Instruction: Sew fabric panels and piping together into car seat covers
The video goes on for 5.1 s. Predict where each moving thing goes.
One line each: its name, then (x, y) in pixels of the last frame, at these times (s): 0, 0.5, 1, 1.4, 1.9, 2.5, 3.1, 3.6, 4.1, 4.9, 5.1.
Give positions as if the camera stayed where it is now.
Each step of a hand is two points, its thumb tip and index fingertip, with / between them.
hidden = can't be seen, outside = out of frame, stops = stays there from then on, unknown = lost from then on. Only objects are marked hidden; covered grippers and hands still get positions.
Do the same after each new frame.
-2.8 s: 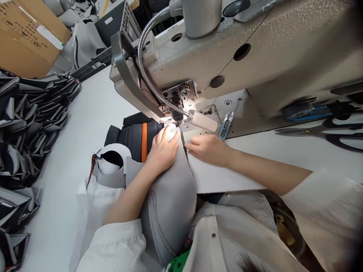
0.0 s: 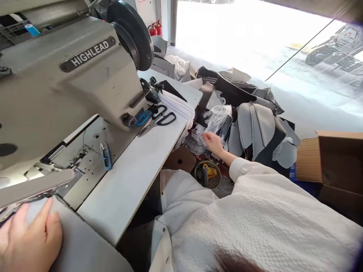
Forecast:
grey and black car seat cover: hidden hidden (52, 271) outside outside outside outside outside outside outside outside
white strip with black edge: hidden hidden (213, 128) (126, 178) (97, 215) (108, 199) (110, 199) (106, 203) (112, 223) (100, 223) (95, 225)
right hand: (198, 140)/(198, 138) (216, 128)/(217, 130) (208, 139)/(206, 143) (157, 191)/(163, 194) (118, 231)/(114, 219) (91, 185)/(80, 196) (95, 183)/(85, 196) (87, 191)/(70, 198) (105, 233)/(75, 215) (82, 230)/(67, 209) (80, 229)/(68, 208)

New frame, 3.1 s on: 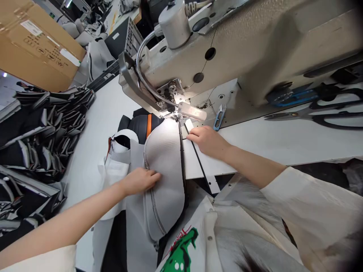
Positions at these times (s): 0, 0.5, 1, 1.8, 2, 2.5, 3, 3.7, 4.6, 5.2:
grey and black car seat cover: (150, 172) (154, 170) (148, 167) (148, 164) (149, 164) (153, 170) (154, 170) (156, 170) (153, 167) (155, 167)
white strip with black edge: (201, 157) (198, 157) (196, 174) (188, 165) (186, 163) (186, 168) (185, 168) (185, 168) hidden hidden
left hand: (153, 179)/(155, 180) (191, 201)/(190, 201) (183, 228)/(170, 223) (187, 219)/(181, 218) (189, 216)/(185, 214) (173, 134)/(174, 122) (176, 135)/(175, 124) (176, 134)/(175, 124) (176, 133)/(176, 124) (180, 137)/(178, 128)
right hand: (200, 139)/(190, 142) (194, 141)/(184, 137) (189, 175)/(181, 148) (180, 159)/(179, 141) (179, 158)/(179, 140) (182, 165)/(181, 149) (182, 168)/(180, 152) (182, 169)/(180, 152) (183, 172)/(183, 174) (188, 183)/(185, 181)

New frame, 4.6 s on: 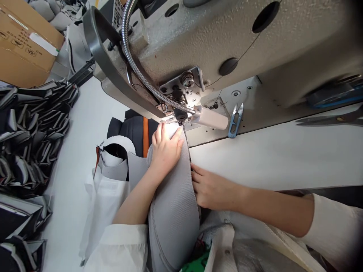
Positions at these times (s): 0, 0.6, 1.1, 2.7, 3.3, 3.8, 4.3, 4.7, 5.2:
grey and black car seat cover: (153, 185) (156, 185) (154, 191) (156, 188) (155, 191) (157, 187) (156, 174) (157, 173) (159, 179)
left hand: (181, 139)/(180, 127) (185, 144)/(182, 132) (181, 156)/(179, 139) (169, 172)/(179, 146) (165, 168)/(177, 143) (178, 174)/(181, 150) (176, 150)/(181, 131) (178, 145)/(181, 128) (171, 154)/(181, 134)
right hand: (191, 189)/(191, 191) (198, 202)/(193, 199) (189, 214)/(190, 220) (195, 185)/(187, 172) (173, 200)/(175, 198) (194, 186)/(188, 186) (192, 160)/(184, 162) (199, 153)/(186, 153) (193, 160)/(184, 161)

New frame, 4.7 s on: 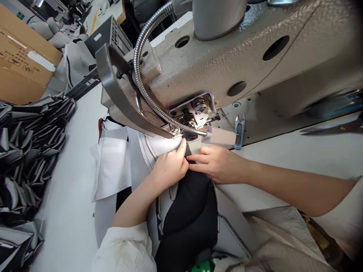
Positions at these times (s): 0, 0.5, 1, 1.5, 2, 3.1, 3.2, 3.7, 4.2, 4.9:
grey and black car seat cover: (162, 193) (165, 200) (172, 201) (172, 200) (170, 199) (160, 172) (157, 178) (145, 182) (148, 182) (140, 180)
left hand: (182, 160)/(184, 142) (176, 171)/(183, 148) (180, 170)/(184, 151) (177, 165)/(181, 145) (178, 160)/(186, 147) unknown
right hand: (204, 168)/(191, 168) (198, 175)/(188, 177) (209, 167)/(194, 172) (208, 162)/(192, 163) (204, 161)/(191, 161) (213, 160)/(191, 154) (213, 157)/(191, 154) (211, 156)/(191, 150) stops

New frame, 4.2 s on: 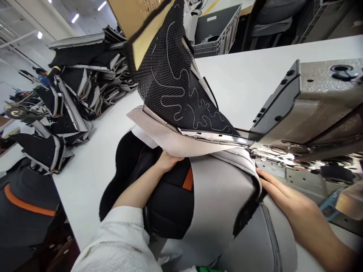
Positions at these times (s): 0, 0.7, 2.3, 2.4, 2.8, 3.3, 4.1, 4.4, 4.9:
grey and black car seat cover: (193, 170) (189, 163) (189, 186) (199, 193) (196, 188) (193, 179) (200, 182) (199, 182) (193, 165)
left hand: (186, 158)/(182, 146) (186, 159)/(183, 143) (218, 159)/(224, 158) (226, 159)/(223, 162) (221, 165)/(224, 164) (225, 165)/(236, 163) (251, 170)/(242, 170) (247, 172)/(245, 170) (218, 173)/(232, 163)

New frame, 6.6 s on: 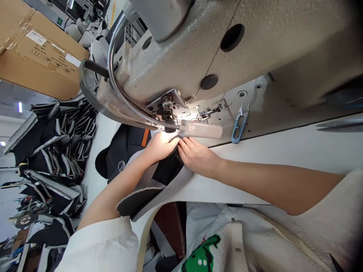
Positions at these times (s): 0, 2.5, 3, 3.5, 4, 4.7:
left hand: (177, 138)/(180, 140) (180, 142)/(184, 145) (183, 143)/(187, 135) (169, 145)/(177, 139) (170, 139)/(176, 140) (171, 139)/(174, 146)

